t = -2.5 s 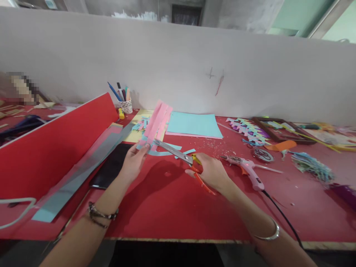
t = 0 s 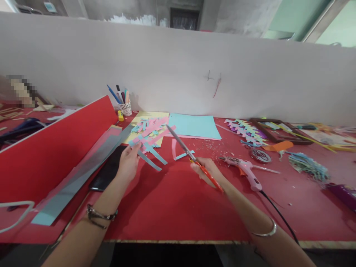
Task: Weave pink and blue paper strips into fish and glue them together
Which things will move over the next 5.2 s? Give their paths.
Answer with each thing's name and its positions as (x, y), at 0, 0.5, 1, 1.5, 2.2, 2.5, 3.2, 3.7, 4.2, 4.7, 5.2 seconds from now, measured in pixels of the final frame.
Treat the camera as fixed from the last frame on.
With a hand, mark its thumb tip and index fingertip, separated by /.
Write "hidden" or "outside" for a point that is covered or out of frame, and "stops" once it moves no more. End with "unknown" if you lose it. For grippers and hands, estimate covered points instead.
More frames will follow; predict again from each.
scissors with red and yellow handles: (194, 159) (209, 149) (193, 152) (206, 147) (199, 152) (200, 152) (206, 179) (201, 180) stops
woven pink and blue paper fish: (142, 142) (146, 144) (175, 165) (180, 155) (176, 161) (175, 162) (146, 139) (150, 139) (152, 140) stops
left hand: (143, 141)/(141, 143) (150, 146)/(146, 145) (177, 163)/(171, 169) (167, 175)/(166, 175) (166, 167)/(164, 169) (167, 169)/(166, 171) (142, 148)/(135, 156) (146, 147)/(139, 154) (147, 147)/(139, 156) stops
right hand: (189, 164)/(200, 171) (198, 152)/(202, 162) (180, 167)/(189, 165) (186, 159)/(195, 159) (179, 167)/(191, 165) (180, 167)/(191, 166) (198, 192)/(218, 191) (194, 194)/(212, 190) (194, 195)/(213, 191) (195, 198)/(209, 190) (194, 195)/(209, 190)

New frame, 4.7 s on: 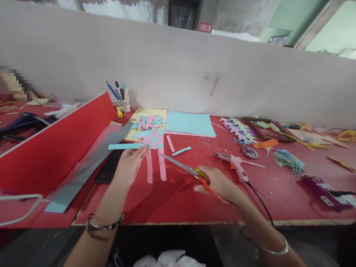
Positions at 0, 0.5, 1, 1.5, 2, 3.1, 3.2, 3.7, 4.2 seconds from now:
scissors with red and yellow handles: (196, 174) (197, 174) (197, 174) (199, 173) (193, 169) (198, 166) (201, 163) (208, 149) (198, 147)
woven pink and blue paper fish: (155, 139) (156, 139) (156, 139) (156, 137) (156, 129) (155, 131) (158, 132) (184, 155) (179, 154)
left hand: (149, 145)/(143, 151) (150, 144)/(144, 153) (151, 145)/(145, 151) (152, 144)/(144, 151) (157, 135)/(151, 139) (156, 136)/(151, 139) (157, 136)/(151, 139) (174, 165)/(176, 170) (176, 160)/(172, 164)
right hand: (192, 188)/(204, 182) (190, 186)/(204, 181) (192, 184)/(205, 182) (192, 181)/(209, 181) (189, 186)/(197, 176) (192, 171)/(207, 175) (194, 169)/(208, 174) (188, 157)/(196, 160) (182, 156)/(190, 158)

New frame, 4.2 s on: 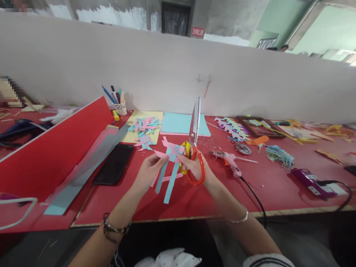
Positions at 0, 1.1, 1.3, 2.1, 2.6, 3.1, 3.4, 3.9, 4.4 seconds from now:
scissors with red and yellow handles: (192, 145) (194, 167) (194, 168) (195, 168) (195, 164) (192, 166) stops
woven pink and blue paper fish: (174, 152) (156, 132) (157, 132) (157, 133) (157, 132) (158, 130) stops
left hand: (172, 157)/(168, 162) (153, 140)/(148, 146) (154, 140)/(149, 146) (156, 141)/(152, 145) (157, 140)/(153, 143) (152, 136)/(151, 140) (151, 135)/(149, 139) (153, 135)/(152, 140) (153, 135)/(152, 141)
right hand: (177, 154)/(185, 155) (187, 179)/(203, 176) (186, 179)/(203, 176) (188, 177)/(205, 176) (188, 170)/(203, 172) (187, 182)/(198, 175) (186, 183)/(199, 176) (187, 178)/(202, 176) (188, 177)/(203, 176)

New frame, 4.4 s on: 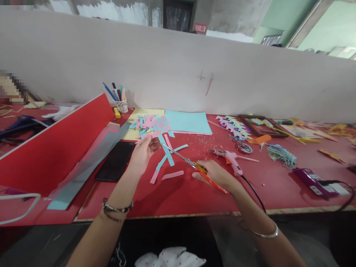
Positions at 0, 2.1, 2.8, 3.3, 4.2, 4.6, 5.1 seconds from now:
scissors with red and yellow handles: (195, 165) (198, 168) (204, 167) (207, 170) (208, 172) stops
woven pink and blue paper fish: (161, 126) (146, 154) stops
short pink paper strip: (173, 175) (173, 175) (173, 175) (171, 167) hidden hidden hidden
short blue paper strip: (162, 162) (162, 162) (162, 162) (172, 163) hidden hidden hidden
left hand: (154, 132)/(153, 138) (163, 187)/(167, 185) (159, 157)/(165, 157) (165, 171)/(165, 169) (179, 148)/(169, 143) (167, 146)/(169, 145) (142, 125)/(145, 125)
right hand: (189, 175)/(204, 175) (195, 173)/(205, 179) (197, 169)/(207, 179) (199, 173)/(209, 182) (200, 177)/(210, 183) stops

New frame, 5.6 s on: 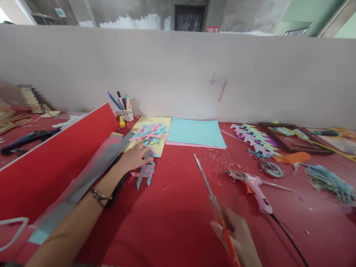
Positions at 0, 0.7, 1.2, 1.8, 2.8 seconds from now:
scissors with red and yellow handles: (217, 209) (209, 202) (203, 187) (205, 190) (205, 190)
woven pink and blue paper fish: (149, 154) (135, 147) (130, 152) (123, 159) (123, 161)
left hand: (150, 157)/(150, 150) (130, 140)/(136, 144) unknown
right hand: (207, 222)/(213, 227) (203, 207)/(216, 216) (206, 196)/(211, 193) (145, 158)/(149, 151) (157, 146)/(160, 152)

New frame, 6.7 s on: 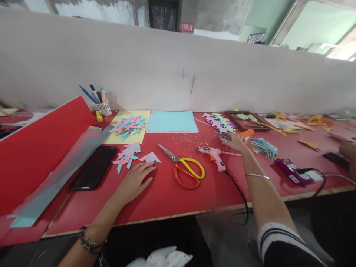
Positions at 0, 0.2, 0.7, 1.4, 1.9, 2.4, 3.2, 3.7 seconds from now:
round white container of cords: (225, 137) (218, 133) (166, 166) (153, 171) (148, 171) (146, 170) (133, 169) (121, 174)
left hand: (150, 176)/(155, 168) (151, 174)/(156, 165) (160, 159)/(167, 159) (148, 168)/(153, 162) (143, 166)/(148, 162) (140, 166)/(145, 162) (125, 168)/(132, 159) (114, 172)/(122, 163)
right hand: (220, 138)/(222, 133) (213, 139)/(215, 130) (162, 182)/(161, 161) (228, 137)/(229, 135) (228, 138)/(229, 135) (220, 138)/(220, 135) (215, 131)/(215, 130) (152, 172)/(148, 174)

